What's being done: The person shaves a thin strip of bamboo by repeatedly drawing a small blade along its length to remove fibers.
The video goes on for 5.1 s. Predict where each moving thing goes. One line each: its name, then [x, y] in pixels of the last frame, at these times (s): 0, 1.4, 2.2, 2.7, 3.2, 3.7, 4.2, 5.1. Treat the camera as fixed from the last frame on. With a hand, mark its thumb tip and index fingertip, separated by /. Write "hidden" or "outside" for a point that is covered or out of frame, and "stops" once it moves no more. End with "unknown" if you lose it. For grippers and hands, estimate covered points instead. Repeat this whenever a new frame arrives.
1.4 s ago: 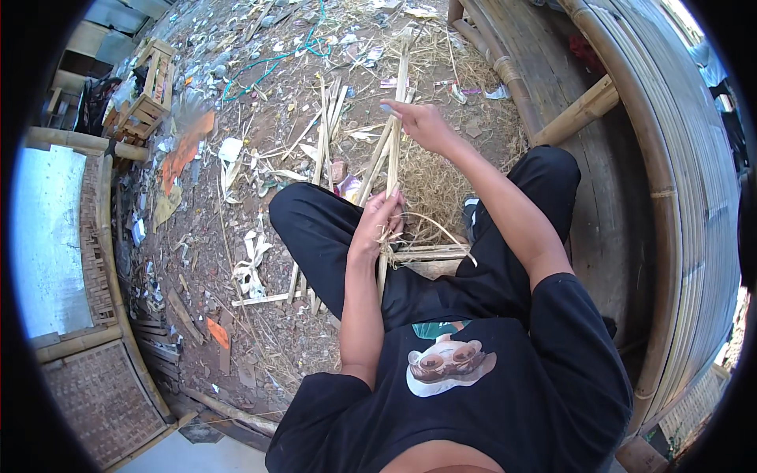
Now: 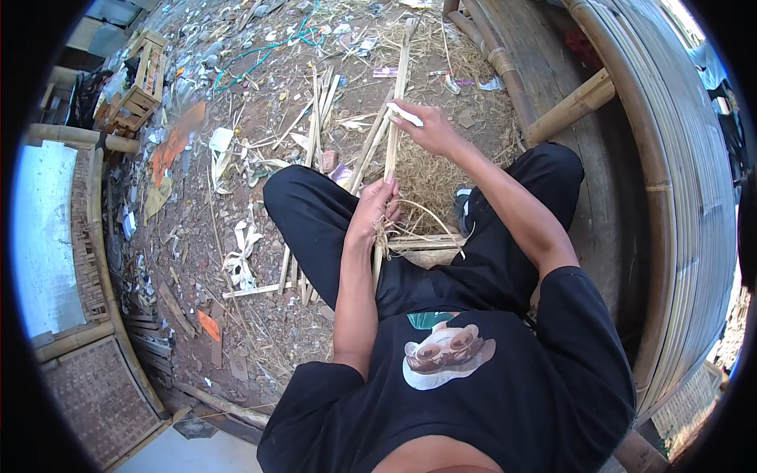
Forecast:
long thin bamboo strip: [390, 160] [364, 165] [379, 164] [391, 167] stops
small metal blade: [406, 115] [409, 147] [406, 111] [389, 102] [396, 96] [398, 112] [407, 122] [399, 121]
left hand: [392, 172]/[396, 189] [351, 167]/[373, 187] [382, 177]/[389, 189] [396, 176]/[402, 189] stops
right hand: [396, 118]/[394, 98] [412, 146]/[404, 139] [411, 117]/[400, 103] [398, 99]/[385, 91] [405, 96]/[390, 86] [399, 112]/[392, 101] [395, 123]/[396, 109] [391, 119]/[394, 115]

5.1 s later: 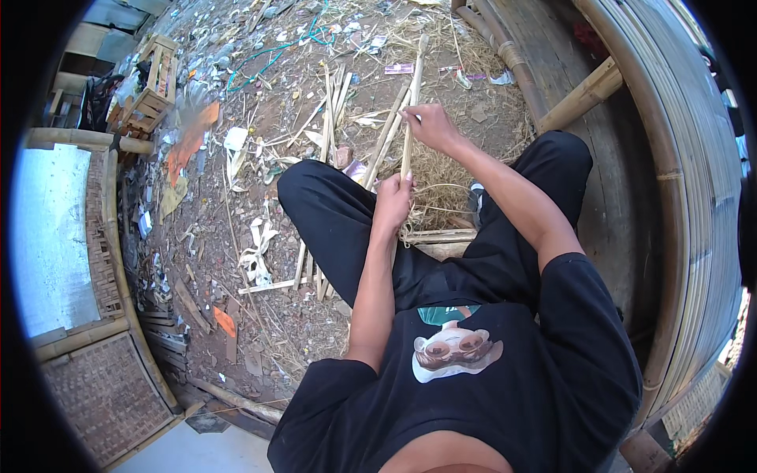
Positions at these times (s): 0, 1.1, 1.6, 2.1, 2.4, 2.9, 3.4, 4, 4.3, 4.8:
long thin bamboo strip: [406, 162] [375, 164] [393, 163] [397, 164] [403, 165] [404, 164] [405, 163] [408, 158] [395, 159] [378, 158]
small metal blade: [410, 116] [431, 154] [417, 91] [398, 87] [406, 89] [410, 96] [418, 111] [413, 109] [414, 146] [418, 209]
left hand: [410, 169]/[414, 184] [384, 171]/[389, 183] [411, 175]/[403, 184] [418, 178]/[411, 184] [424, 180]/[413, 185] [424, 180]/[416, 185] [424, 178]/[416, 184] [408, 162]/[416, 179] [381, 156]/[405, 175] [380, 165]/[389, 181]
right hand: [402, 113]/[406, 110] [430, 148]/[427, 143] [423, 100]/[414, 86] [405, 87]/[394, 75] [412, 88]/[401, 78] [415, 98]/[404, 87] [409, 112]/[403, 97] [414, 105]/[409, 103] [415, 140]/[408, 136] [421, 206]/[411, 202]

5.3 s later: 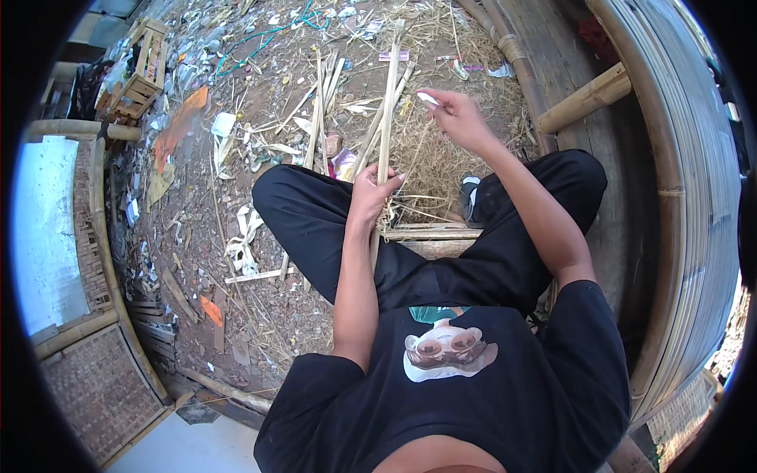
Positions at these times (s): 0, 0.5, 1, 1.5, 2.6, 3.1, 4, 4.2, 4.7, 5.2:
long thin bamboo strip: [383, 156] [399, 152] [400, 153] [402, 153] [399, 153] [369, 158] [399, 152] stops
small metal blade: [428, 99] [409, 95] [407, 95] [417, 102] [417, 117] [424, 140] [403, 91] [403, 90] [406, 100] [415, 112]
left hand: [403, 173]/[393, 171] [418, 180]/[407, 171] [419, 179]/[411, 169] [422, 182]/[413, 171] [412, 180]/[409, 171] [392, 177]/[382, 172] [410, 175]/[414, 167] stops
right hand: [428, 106]/[417, 90] [416, 96]/[403, 83] [413, 93]/[403, 81] [411, 100]/[407, 87] [409, 115]/[403, 106] [418, 143]/[410, 129] [410, 92]/[394, 77] [408, 91]/[394, 76] [410, 101]/[397, 88] [406, 117]/[401, 96]

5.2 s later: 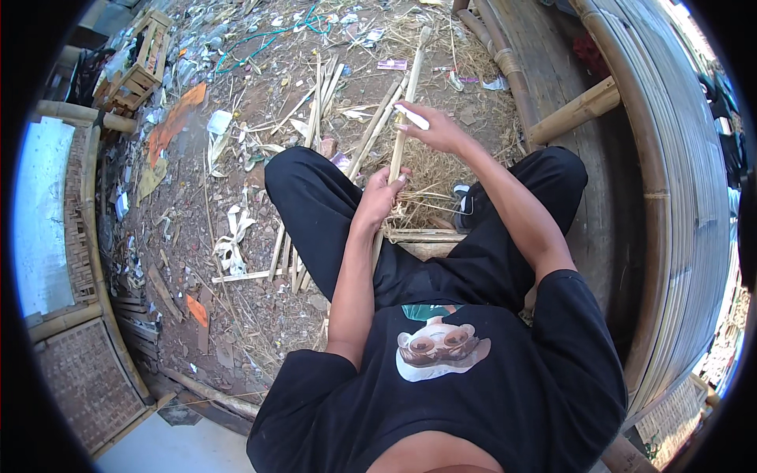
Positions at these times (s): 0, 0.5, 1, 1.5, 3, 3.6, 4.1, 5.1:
long thin bamboo strip: [396, 156] [400, 155] [387, 158] [372, 158] [384, 156] [391, 152] stops
small metal blade: [413, 117] [412, 111] [393, 158] [409, 152] [401, 104] [396, 97] [398, 107] [409, 113]
left hand: [407, 175]/[412, 169] [409, 173]/[413, 170] [401, 169]/[402, 166] [395, 178]/[385, 165] [386, 163]/[392, 171] [391, 160]/[399, 170] stops
right hand: [404, 121]/[400, 100] [407, 107]/[405, 100] [397, 155]/[388, 147] [407, 155]/[395, 151] [410, 108]/[397, 95] [403, 98]/[392, 86] [403, 107]/[394, 93] [399, 111]/[398, 103]

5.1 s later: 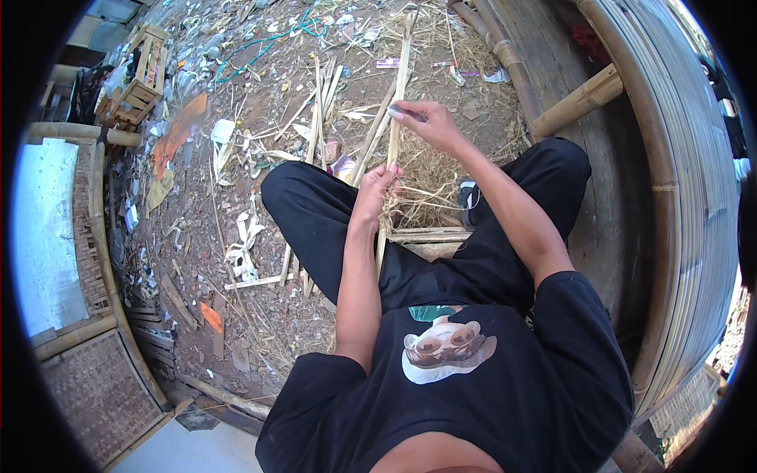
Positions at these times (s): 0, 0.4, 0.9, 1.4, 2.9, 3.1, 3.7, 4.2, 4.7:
small metal blade: [408, 114] [401, 106] [400, 113] [386, 158] [391, 123] [393, 119] [393, 122] [390, 129] [397, 138]
left hand: [396, 163]/[401, 170] [396, 161]/[403, 170] [397, 162]/[403, 169] [371, 155]/[394, 169] [394, 173]/[390, 172] stops
right hand: [397, 112]/[396, 104] [402, 108]/[395, 96] [402, 114]/[395, 102] [395, 155]/[382, 146] [397, 119]/[388, 111] [398, 118]/[389, 109] [402, 120]/[387, 109] [394, 132]/[384, 122] [386, 143]/[383, 137]

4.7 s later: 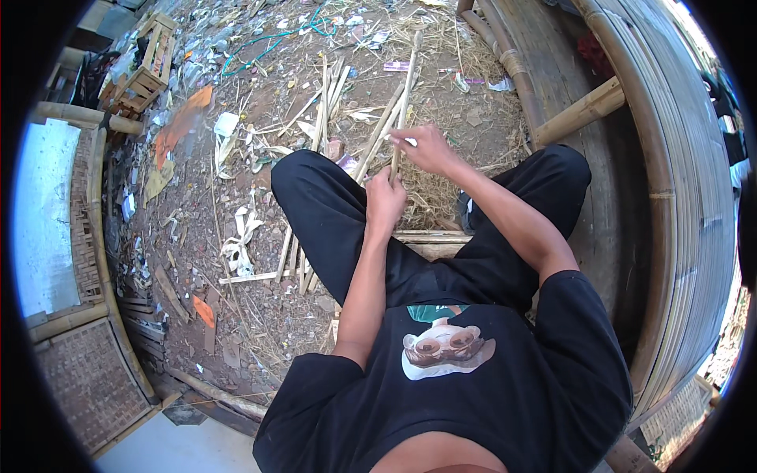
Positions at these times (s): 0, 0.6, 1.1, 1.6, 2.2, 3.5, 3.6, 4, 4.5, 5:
long thin bamboo strip: [395, 160] [388, 158] [400, 154] [417, 144] [418, 145] [415, 159] [415, 159] [414, 158] [414, 153] [421, 156]
small metal blade: [402, 140] [430, 122] [412, 102] [439, 82] [436, 89] [433, 76] [433, 78] [433, 83] [441, 79] [442, 75]
left hand: [395, 173]/[392, 175] [404, 175]/[400, 169] [413, 128]/[414, 143] [430, 142]/[431, 151] [437, 146]/[434, 148] [422, 175]/[419, 189] stops
right hand: [391, 143]/[388, 137] [422, 130]/[428, 121] [401, 97]/[405, 112] [434, 73]/[431, 87] [430, 83]/[430, 96] [439, 78]/[431, 65] [436, 80]/[429, 66] [436, 88]/[428, 75] [443, 82]/[436, 70] [444, 72]/[437, 60]

